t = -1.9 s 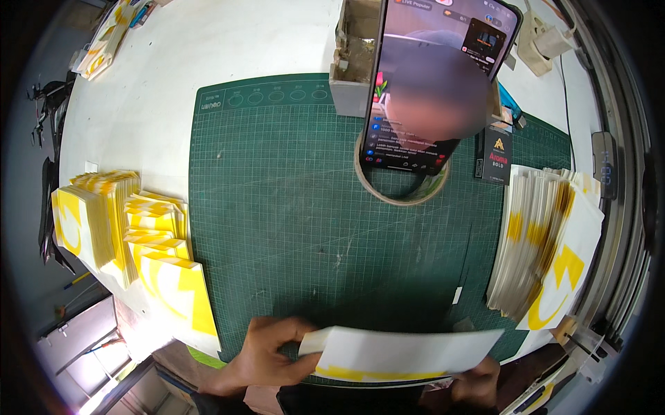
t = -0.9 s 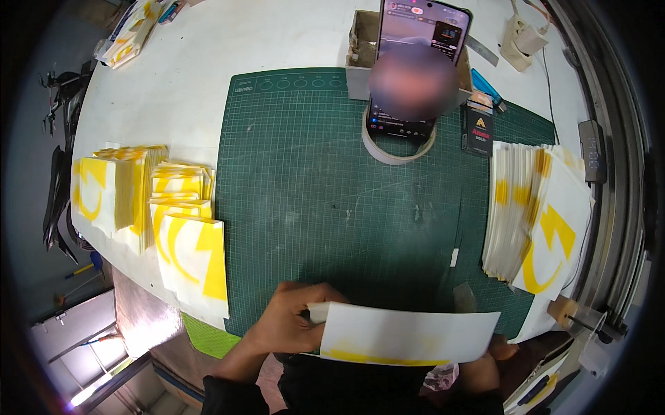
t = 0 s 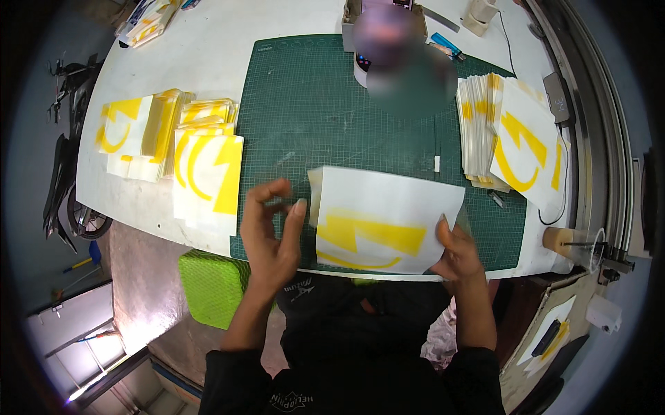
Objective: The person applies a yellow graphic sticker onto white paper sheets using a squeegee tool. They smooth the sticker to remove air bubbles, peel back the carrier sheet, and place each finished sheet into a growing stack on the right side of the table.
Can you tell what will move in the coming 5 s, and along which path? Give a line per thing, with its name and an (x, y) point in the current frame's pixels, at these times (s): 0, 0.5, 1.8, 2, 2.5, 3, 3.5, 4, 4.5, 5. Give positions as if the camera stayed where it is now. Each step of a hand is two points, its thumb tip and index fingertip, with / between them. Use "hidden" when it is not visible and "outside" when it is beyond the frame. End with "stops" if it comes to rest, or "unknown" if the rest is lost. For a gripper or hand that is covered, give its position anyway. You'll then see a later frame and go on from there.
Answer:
white paper bag with yellow logo: (382, 221) (383, 229) (379, 191) (381, 183) (378, 181) (374, 187) (374, 189) (376, 190) (371, 202) (374, 202)
clear plastic squeegee: (463, 220) (459, 217) (453, 199) (451, 195) (451, 209) (458, 218) stops
left hand: (302, 201)/(297, 183) (352, 222)/(355, 189) (338, 194)/(341, 180) (325, 202)/(311, 179) (357, 233)/(366, 212) (356, 234)/(364, 223) (351, 264)/(343, 228) (343, 262)/(336, 229) (384, 278)/(374, 241) (355, 260)/(371, 237)
right hand: (442, 219)/(410, 204) (435, 221)/(407, 215) (421, 218)/(423, 212) (415, 207)/(419, 200) (452, 206)/(461, 196) (409, 245)/(401, 227) (398, 256)/(403, 231) (418, 258)/(425, 233) (432, 233)/(454, 194) (437, 155)/(429, 135)

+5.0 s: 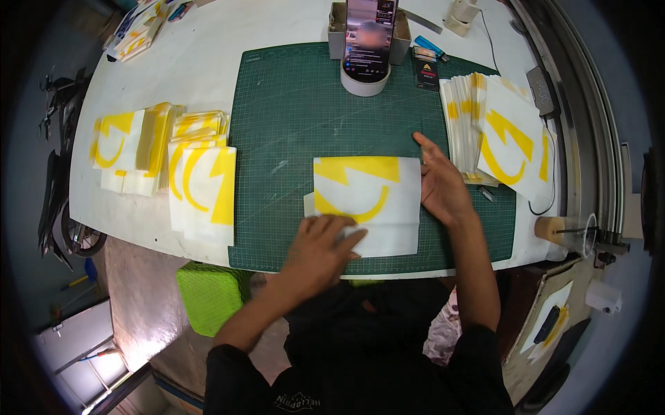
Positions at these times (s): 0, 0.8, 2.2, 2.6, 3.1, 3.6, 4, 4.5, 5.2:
left hand: (352, 263)/(365, 239) (339, 253)/(349, 178) (367, 244)/(374, 177) (377, 232)/(379, 173) (398, 218)/(384, 165) (407, 212)/(386, 154) (416, 205)/(390, 154) (414, 194)/(399, 144) (403, 210)/(407, 143)
right hand: (424, 156)/(416, 137) (392, 245)/(391, 173) (373, 228)/(388, 177) (373, 281)/(384, 248) (368, 285)/(381, 247) (369, 287)/(383, 251) (370, 293)/(381, 261) (369, 298)/(379, 266) (356, 295)/(380, 257)

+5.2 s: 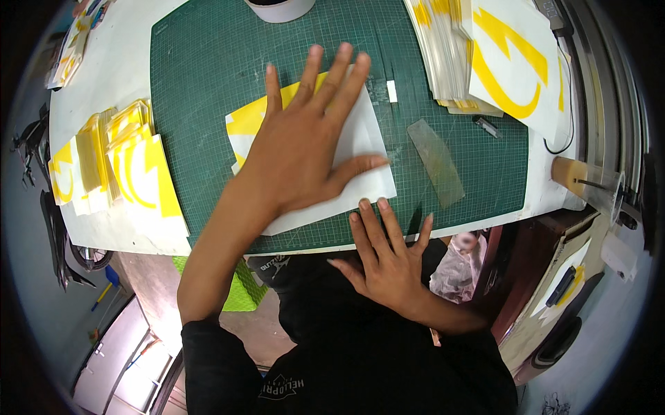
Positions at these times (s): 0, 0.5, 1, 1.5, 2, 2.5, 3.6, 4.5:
left hand: (370, 158)/(358, 66) (347, 203)/(342, 95) (349, 211)/(331, 104) (327, 225)/(300, 110) (300, 233)/(257, 123) (296, 229)/(258, 123) (297, 229)/(258, 117) unknown
right hand: (334, 263)/(354, 216) (359, 255)/(369, 214) (358, 132)/(344, 85) (325, 167)/(328, 96) (321, 182)/(320, 105) (309, 190)/(299, 112) (369, 206)/(331, 102) (385, 205)/(325, 98)

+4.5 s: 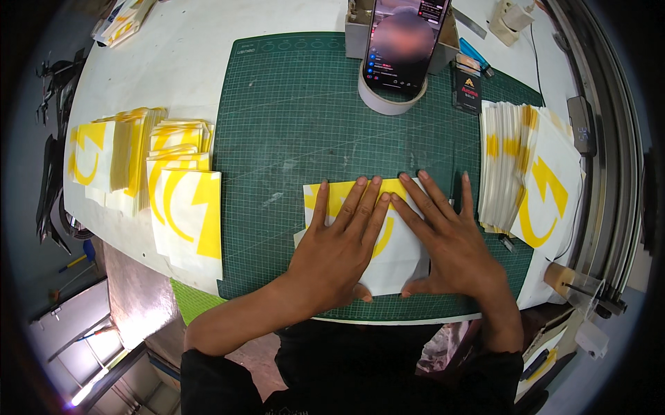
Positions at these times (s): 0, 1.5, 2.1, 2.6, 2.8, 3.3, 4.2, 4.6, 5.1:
right hand: (413, 292)/(395, 197) (427, 291)/(395, 198) (453, 279)/(469, 246) (387, 221)/(394, 187) (389, 223)/(398, 188) (339, 229)/(328, 190) (399, 280)/(408, 227) (395, 275)/(393, 254) (387, 295)/(389, 276)

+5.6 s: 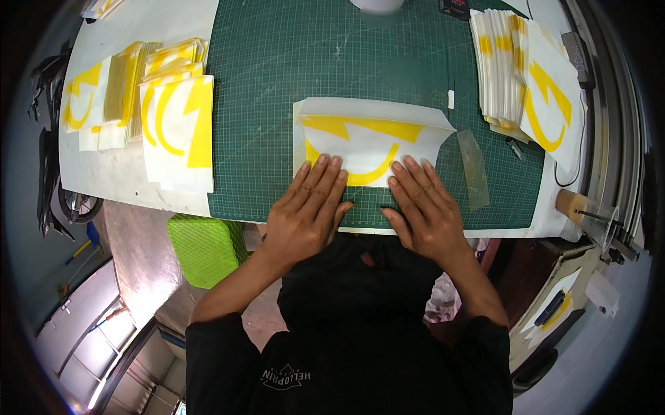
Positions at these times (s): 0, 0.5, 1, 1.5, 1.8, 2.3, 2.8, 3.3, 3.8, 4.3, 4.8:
white paper bag with yellow logo: (369, 143) (369, 144) (371, 166) (371, 184) (371, 190) (371, 193) (371, 194) (373, 189) (371, 183) (363, 151) (360, 146)
left hand: (344, 202)/(343, 171) (342, 205)/(341, 172) (358, 231)/(344, 192) (366, 241)/(363, 211) (368, 244)/(364, 215) (368, 242)/(360, 211) (365, 240)/(356, 215) (361, 239)/(347, 210) (349, 244)/(302, 203) (352, 234)/(314, 180) (386, 221)/(368, 165)
right hand: (386, 212)/(393, 179) (386, 212)/(393, 177) (383, 232)/(394, 198) (370, 252)/(380, 216) (358, 256)/(373, 219) (356, 245)/(368, 210) (356, 245)/(368, 209) (367, 240)/(376, 208) (396, 238)/(413, 208) (393, 212)/(412, 178) (396, 202)/(421, 161)

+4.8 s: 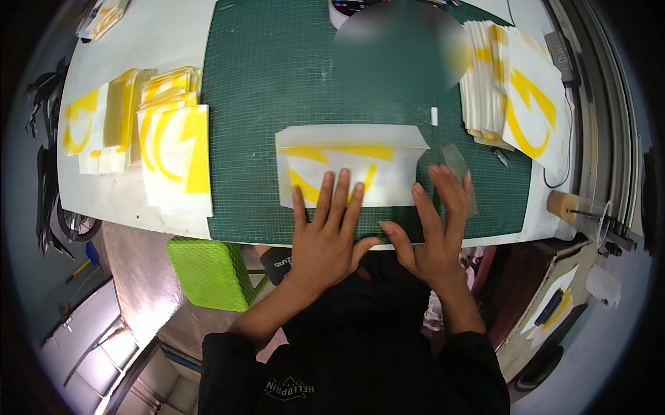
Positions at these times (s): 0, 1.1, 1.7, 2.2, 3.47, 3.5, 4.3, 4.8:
white paper bag with yellow logo: (349, 167) (344, 167) (357, 167) (363, 158) (364, 149) (363, 149) (366, 150) (363, 155)
clear plastic squeegee: (460, 178) (460, 178) (460, 178) (460, 181) (375, 144) (367, 143) (389, 239) (377, 216)
left hand: (378, 237)/(358, 184) (359, 200)/(338, 137) (354, 192)/(323, 128) (339, 201)/(315, 143) (328, 181)/(315, 141) (324, 159)/(321, 126) (354, 147)/(358, 116) (366, 187)/(366, 130)
right hand: (386, 219)/(407, 179) (371, 134)/(373, 130) (399, 179)/(417, 140) (460, 197)/(479, 194) (406, 166)/(402, 151) (399, 162)/(393, 148) (412, 253)/(407, 248) (409, 230)/(401, 223)

